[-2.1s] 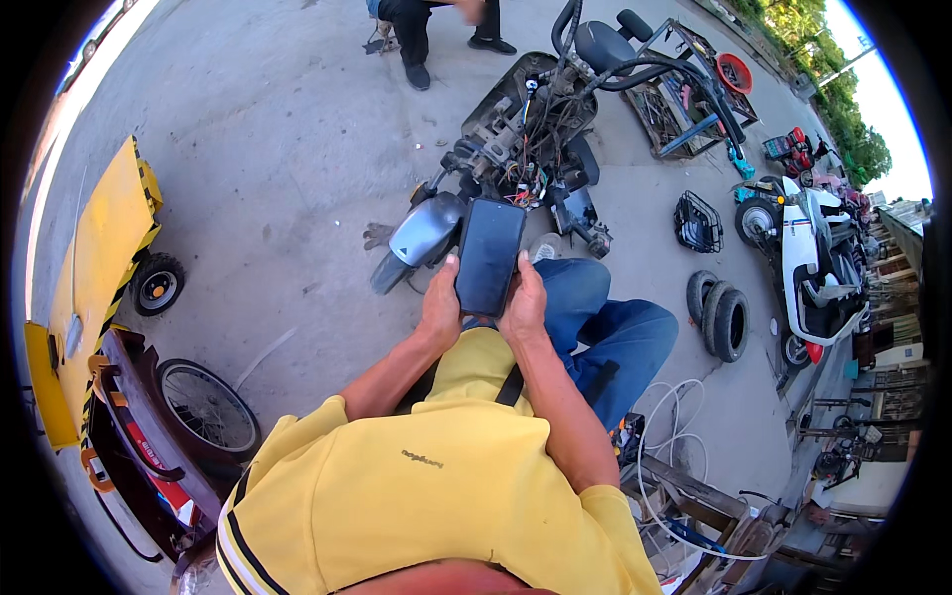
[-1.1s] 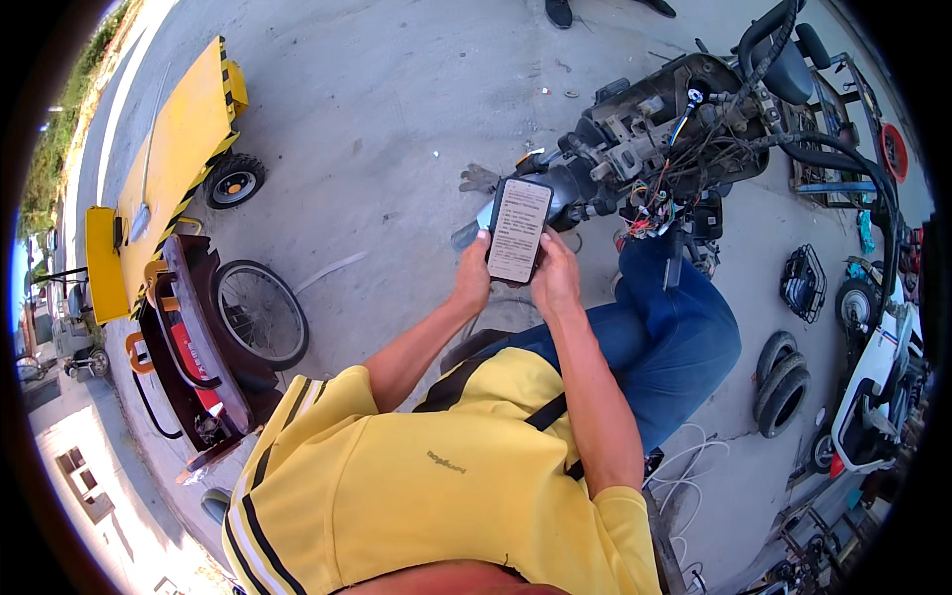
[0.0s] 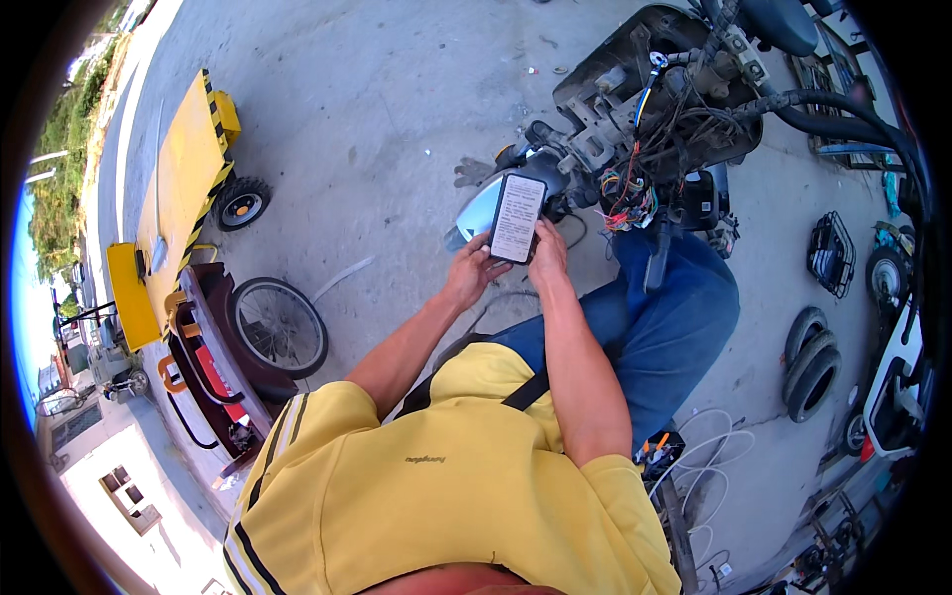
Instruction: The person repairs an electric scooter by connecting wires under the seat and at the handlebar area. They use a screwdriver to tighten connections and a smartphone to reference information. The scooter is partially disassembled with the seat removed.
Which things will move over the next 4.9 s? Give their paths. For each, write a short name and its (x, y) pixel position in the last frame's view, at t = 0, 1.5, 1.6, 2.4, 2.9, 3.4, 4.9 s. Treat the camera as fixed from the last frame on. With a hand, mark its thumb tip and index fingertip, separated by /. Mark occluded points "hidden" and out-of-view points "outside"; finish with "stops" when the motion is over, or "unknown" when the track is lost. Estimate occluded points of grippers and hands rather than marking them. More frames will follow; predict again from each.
black smartphone: (518, 219) (500, 203) (501, 203) stops
bundle of colored scooter wires: (628, 208) (628, 208) (628, 208) (628, 208) (616, 216) (619, 217) (633, 230)
left hand: (488, 248)/(495, 231) (474, 230)/(474, 218) (474, 230)/(474, 219) (584, 188)/(585, 180) (582, 184)/(582, 184) (590, 215)/(585, 209) (603, 180)/(601, 178)
right hand: (537, 221)/(529, 210) (542, 225)/(542, 219) (544, 226)/(545, 220) (592, 253)/(593, 245) (591, 239)/(613, 218) (601, 241)/(618, 224) (598, 242)/(604, 231)

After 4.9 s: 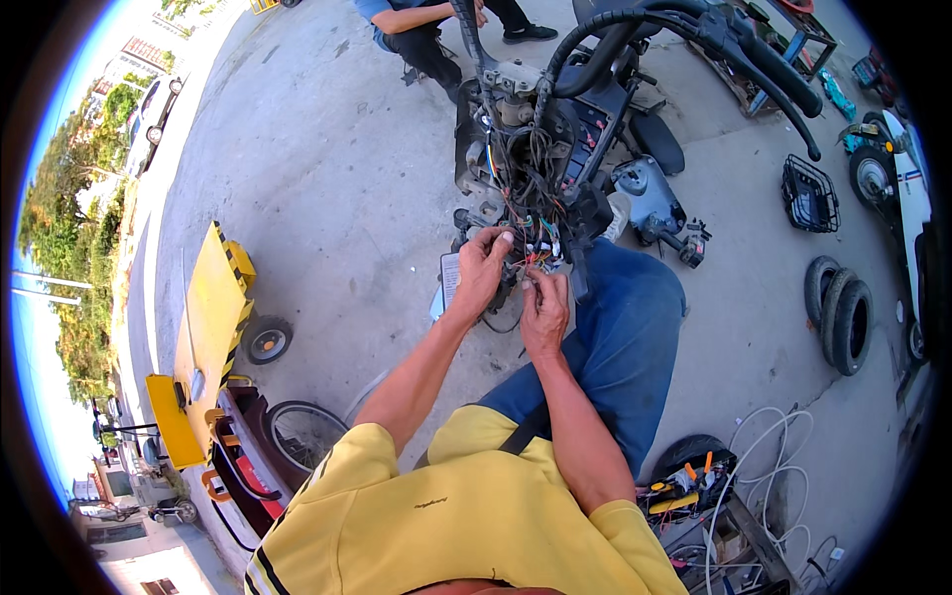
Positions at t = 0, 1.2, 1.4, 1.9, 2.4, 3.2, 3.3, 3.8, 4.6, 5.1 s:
left hand: (507, 232)/(512, 232) (515, 254)/(517, 264) (519, 257)/(519, 268) (516, 260)/(516, 268) (516, 271)/(516, 269) (477, 77)/(489, 91) (484, 79)/(493, 94) (485, 97)/(496, 100) (477, 94)/(486, 95) (459, 82)/(482, 89)
right hand: (528, 285)/(530, 274) (527, 300)/(541, 270) (527, 302)/(542, 272) (522, 306)/(528, 292) (685, 77)/(682, 63) (642, 195)/(634, 186) (643, 220)/(637, 208) (614, 280)/(609, 269) (646, 250)/(637, 234) (691, 67)/(698, 45)

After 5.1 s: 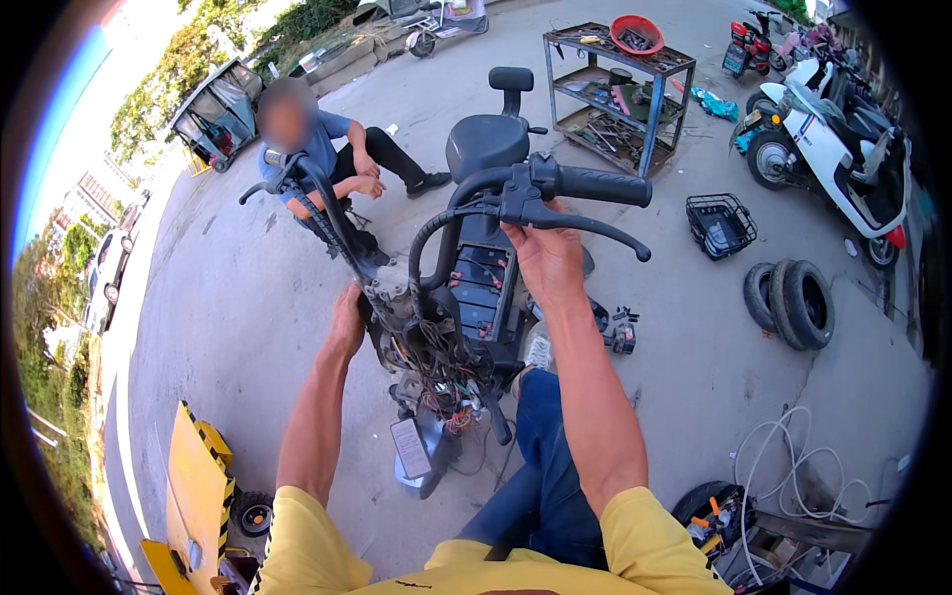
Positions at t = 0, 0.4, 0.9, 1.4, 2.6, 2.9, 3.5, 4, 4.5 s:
left hand: (358, 278)/(380, 278) (354, 283)/(374, 283) (355, 280)/(374, 276) (353, 269)/(368, 264) (384, 267)/(390, 267) (379, 268)/(387, 268) (334, 283)/(338, 273) (429, 447)/(430, 446) (448, 429)/(447, 429)
right hand: (530, 213)/(533, 186) (528, 210)/(531, 181) (531, 209)/(531, 182) (522, 205)/(521, 187) (520, 202)/(522, 177) (517, 203)/(521, 186) (514, 208)/(517, 206) (532, 202)/(531, 198) (544, 211)/(542, 213)

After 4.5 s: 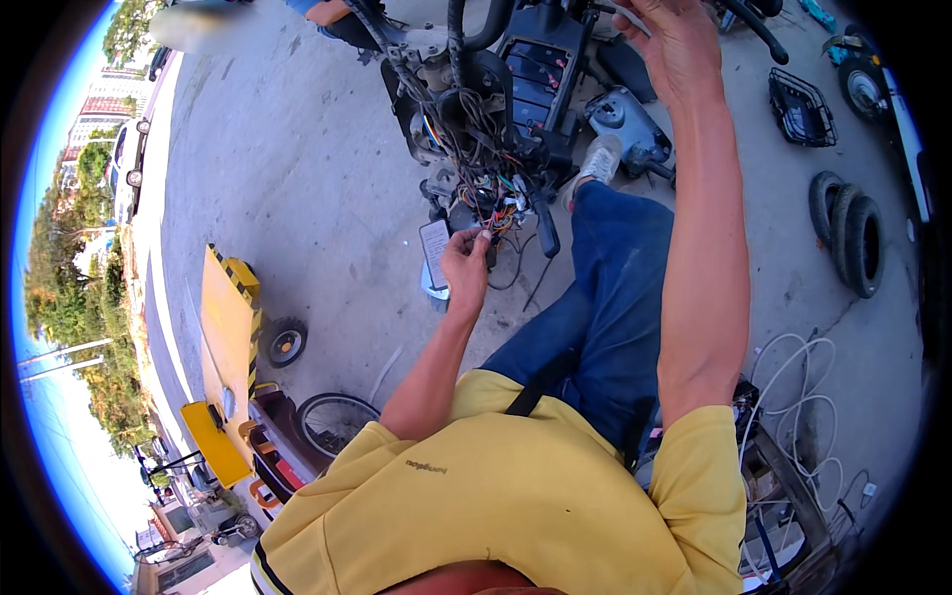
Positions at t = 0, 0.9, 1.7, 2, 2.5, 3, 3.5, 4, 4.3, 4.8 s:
left hand: (486, 232)/(485, 232) (480, 251)/(485, 252) (491, 236)/(494, 237) (496, 237)/(493, 242) (493, 239)/(490, 248) (504, 242)/(503, 253) (505, 248)/(506, 250) (502, 237)/(504, 237) (505, 234)/(509, 236) (492, 236)/(503, 237)
right hand: outside (501, 273)/(516, 240) (505, 275)/(512, 257) (507, 276)/(512, 256) (509, 275)/(515, 256) (510, 276)/(515, 257) (515, 263)/(517, 254) (511, 264)/(515, 261) (514, 265)/(518, 260) (516, 257)/(517, 251)

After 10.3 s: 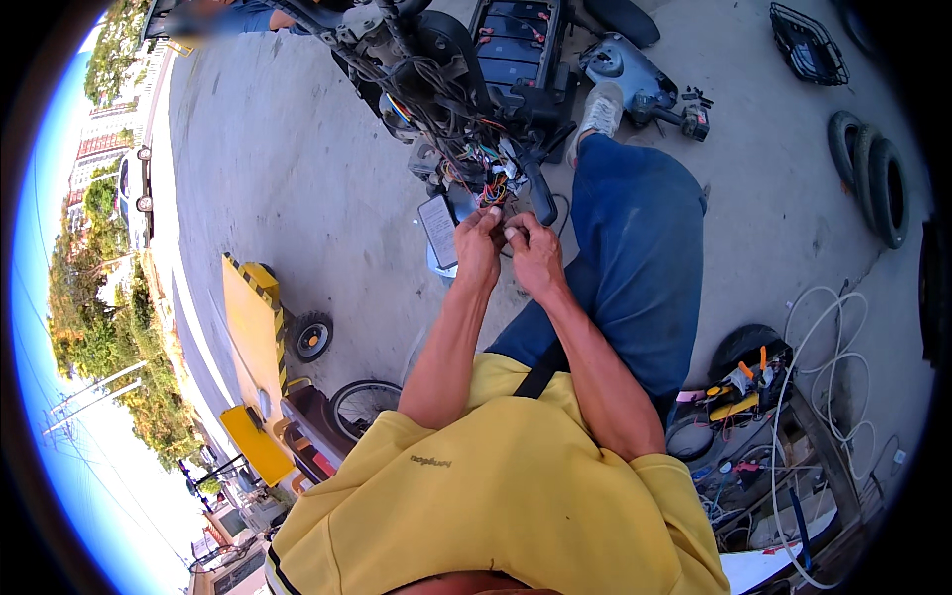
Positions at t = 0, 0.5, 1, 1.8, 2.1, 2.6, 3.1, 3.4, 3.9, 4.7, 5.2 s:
small black plastic panel: hidden hidden hidden hidden hidden hidden (541, 147) (557, 140) (561, 142) (563, 148) hidden
left hand: (492, 209)/(496, 208) (483, 206)/(489, 209) (494, 208)/(497, 208) (501, 228)/(495, 217) (514, 225)/(501, 213) (547, 199)/(517, 158) (505, 212)/(490, 179) (503, 210)/(485, 178) (510, 209)/(493, 179) (628, 280)/(639, 260) (665, 262)/(666, 246)
right hand: (509, 232)/(508, 229) (518, 240)/(517, 234) (526, 236)/(524, 229) (530, 254)/(520, 239) (563, 265)/(556, 255) (586, 159)/(573, 164) (554, 145)/(531, 149) (565, 140)/(560, 135) (572, 146)/(570, 143) (726, 288)/(727, 293) (743, 258)/(742, 276)

